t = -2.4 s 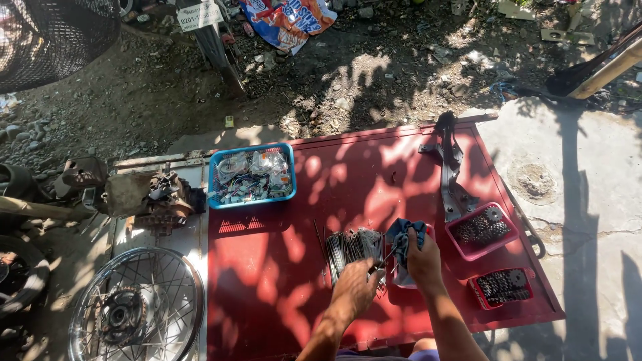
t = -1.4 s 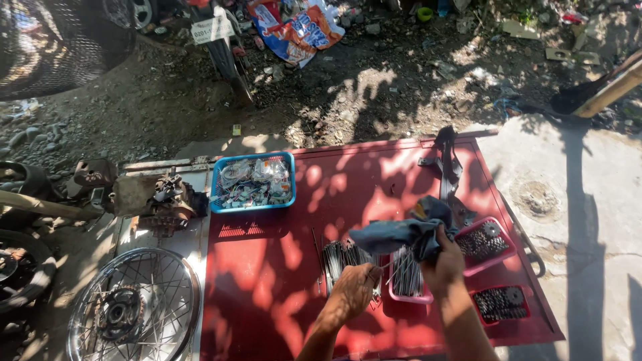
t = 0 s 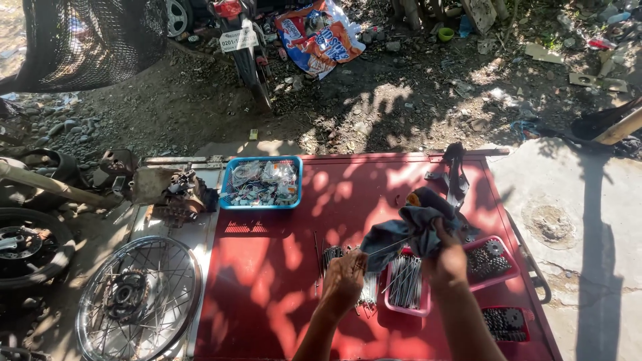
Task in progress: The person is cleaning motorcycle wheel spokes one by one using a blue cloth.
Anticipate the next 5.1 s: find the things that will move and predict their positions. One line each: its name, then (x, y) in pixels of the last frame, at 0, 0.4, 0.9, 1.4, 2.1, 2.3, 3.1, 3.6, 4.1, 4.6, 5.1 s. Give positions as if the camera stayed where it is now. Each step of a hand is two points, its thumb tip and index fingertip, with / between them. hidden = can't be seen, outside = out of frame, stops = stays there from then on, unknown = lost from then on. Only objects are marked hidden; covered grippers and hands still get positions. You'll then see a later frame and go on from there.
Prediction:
blue cloth: (413, 229) (411, 229) (402, 228) (427, 226) (382, 243) (402, 234) (403, 239) (392, 253) (386, 277) (411, 278) (402, 309)
metal wheel spoke: (386, 248) (381, 244) (369, 242) (341, 240) (367, 248) (375, 251) (369, 259) (353, 264) (370, 286) (379, 264) (384, 288)
left hand: (360, 265)/(367, 259) (361, 248)/(359, 269) (347, 237)/(352, 260) (323, 236)/(328, 261) (372, 260)/(363, 270) (364, 261)/(353, 282) (350, 255)/(353, 270) (347, 267)/(355, 282) (358, 289)/(358, 300) (359, 247)/(359, 256) (372, 274)/(378, 273)
right hand: (431, 223)/(422, 212) (429, 224)/(420, 214) (417, 231)/(409, 227) (431, 217)/(440, 215) (376, 248)/(380, 242) (400, 235)/(404, 223) (419, 240)/(406, 231) (406, 249)/(398, 244) (418, 270)/(408, 268) (409, 270)/(414, 278) (390, 292)/(399, 305)

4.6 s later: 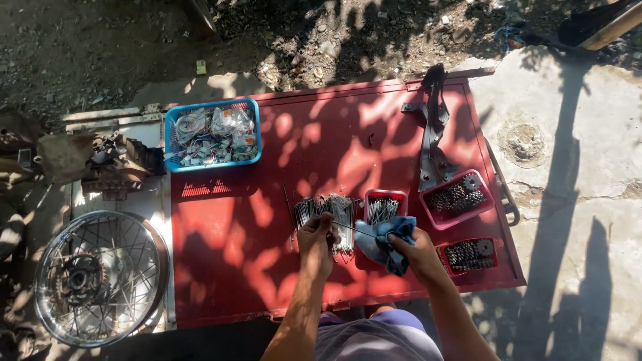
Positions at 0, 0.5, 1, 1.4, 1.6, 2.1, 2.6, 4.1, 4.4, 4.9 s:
blue cloth: (386, 241) (378, 265) (372, 276) (365, 264) (363, 267) (365, 263) (363, 267) (362, 259) (364, 267) (361, 251)
metal wheel spoke: (352, 229) (359, 241) (356, 237) hidden hidden hidden hidden hidden hidden hidden
left hand: (329, 212)/(330, 221) (347, 226)/(353, 223) (357, 243)/(361, 243) (357, 229)/(358, 232) (358, 230)/(361, 233) (362, 232)/(358, 226) (362, 236)/(359, 230) (358, 226)/(356, 220) (357, 239)/(359, 235) (354, 236)/(356, 232)
right hand: (384, 234)/(390, 240) (365, 248)/(374, 260) (363, 260)/(365, 261) (362, 248)/(363, 238) (357, 243)/(360, 241) (360, 232)/(360, 230) (363, 233)/(364, 234) (361, 231)/(365, 231) (362, 243)/(361, 241) (364, 235)/(363, 229)

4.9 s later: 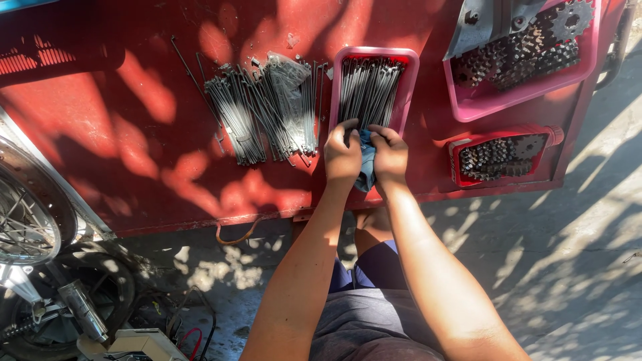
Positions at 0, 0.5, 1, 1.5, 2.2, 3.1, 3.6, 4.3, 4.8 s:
blue cloth: (366, 160) (336, 163) (331, 159) (322, 166) (333, 184) (339, 237) (329, 345) (284, 327) (300, 334)
metal wheel spoke: hidden hidden hidden hidden hidden (237, 241) (177, 317) outside outside
left hand: (356, 132)/(358, 123) (323, 141)/(334, 144) (322, 152)/(323, 150) (304, 155)/(303, 149) (309, 158)/(309, 147) (243, 235)/(270, 210) outside/(283, 329) outside outside
right hand: (373, 133)/(372, 121) (335, 162)/(336, 158) (319, 155)/(329, 149) (325, 152)/(344, 143) (326, 164)/(333, 166) (339, 217)/(336, 230) (308, 322)/(341, 343) (255, 313)/(270, 310) (293, 329)/(281, 301)

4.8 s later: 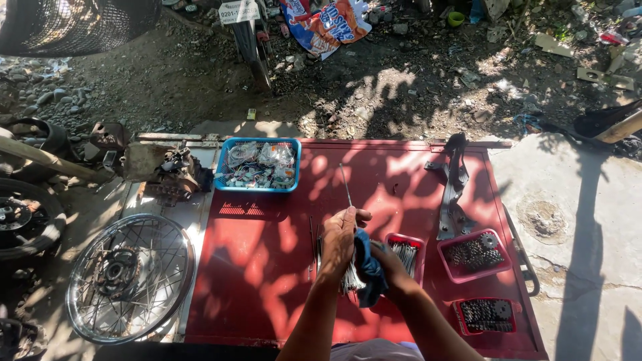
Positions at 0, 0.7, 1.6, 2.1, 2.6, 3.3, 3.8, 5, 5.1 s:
blue cloth: (368, 266) (396, 242) (383, 237) (397, 226) (398, 219) (447, 212) (437, 217) (398, 226) (399, 226)
metal wheel spoke: (347, 192) (340, 204) (414, 210) (413, 197) (420, 195) (407, 223) (404, 227) (381, 238) (380, 238)
left hand: (354, 209)/(367, 217) (346, 210)/(358, 224) (391, 237)/(388, 257) (393, 242)/(386, 253) (386, 241)/(386, 252) (380, 232)/(383, 241) (384, 231)/(379, 249) (383, 245)/(374, 256) (381, 243)/(377, 255)
right hand: (371, 243)/(365, 244) (411, 222)/(404, 234) (391, 231)/(388, 234) (413, 221)/(404, 216) (412, 211)/(407, 222) (453, 202)/(446, 202) (450, 206)/(439, 215) (401, 217)/(409, 216) (401, 221)/(404, 217)

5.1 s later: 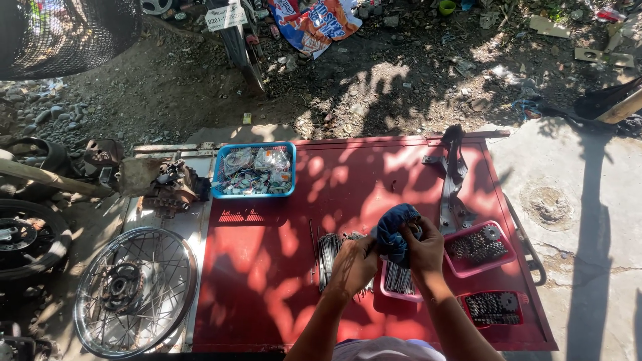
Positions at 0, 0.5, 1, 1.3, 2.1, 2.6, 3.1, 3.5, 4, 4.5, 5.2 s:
blue cloth: (395, 230) (400, 234) (402, 234) (398, 236) (402, 236) (402, 237) (369, 254) (382, 260) (385, 245) (373, 262) (365, 266)
metal wheel spoke: (375, 244) (384, 240) (389, 245) (384, 239) (389, 244) (388, 243) (352, 215) (367, 210) (328, 218) (351, 207) (330, 230)
left hand: (376, 249)/(373, 262) (380, 244)/(379, 251) (386, 254)/(381, 251) (379, 242)/(373, 253) (383, 250)/(389, 259) (386, 250)/(389, 255) (352, 219)/(363, 230) (377, 231)/(382, 229) (327, 217)/(332, 213) (359, 225)/(367, 225) (345, 236)/(358, 238)
right hand: (396, 224)/(400, 220) (411, 227)/(406, 220) (415, 227)/(410, 222) (408, 231)/(405, 224) (411, 229)/(405, 224) (412, 230)/(407, 225) (370, 254)/(362, 242) (387, 242)/(379, 248) (393, 241)/(386, 233) (377, 254)/(372, 245) (380, 248)/(371, 253)

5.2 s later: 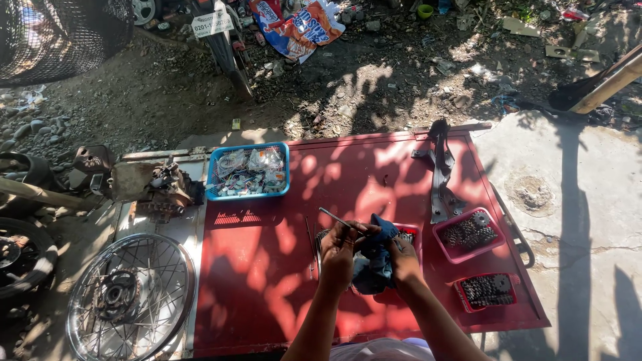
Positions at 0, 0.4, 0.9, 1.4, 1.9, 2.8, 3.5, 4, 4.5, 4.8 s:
blue cloth: (374, 256) (370, 260) (359, 287) (345, 280) (362, 287) (398, 302) (406, 304) (400, 295) (373, 310) (370, 310)
metal wheel spoke: (341, 222) (349, 257) (310, 241) (302, 221) (362, 225) (382, 264) (396, 272) hidden hidden hidden
left hand: (360, 223)/(373, 225) (358, 263)/(363, 255) (315, 242)/(326, 244) (323, 247)/(331, 252) (340, 249)/(350, 257) (385, 251)/(385, 247) (394, 274)/(395, 272) (386, 273)/(386, 268) (360, 279)/(357, 282) (362, 285)/(361, 286)
right hand: (388, 238)/(380, 243) (385, 245)/(378, 250) (366, 269)/(357, 272) (351, 272)/(347, 257) (365, 254)/(361, 257) (393, 278)/(377, 278) (397, 281)/(396, 281) (397, 272)/(397, 275) (371, 294)/(371, 287) (368, 294)/(367, 292)

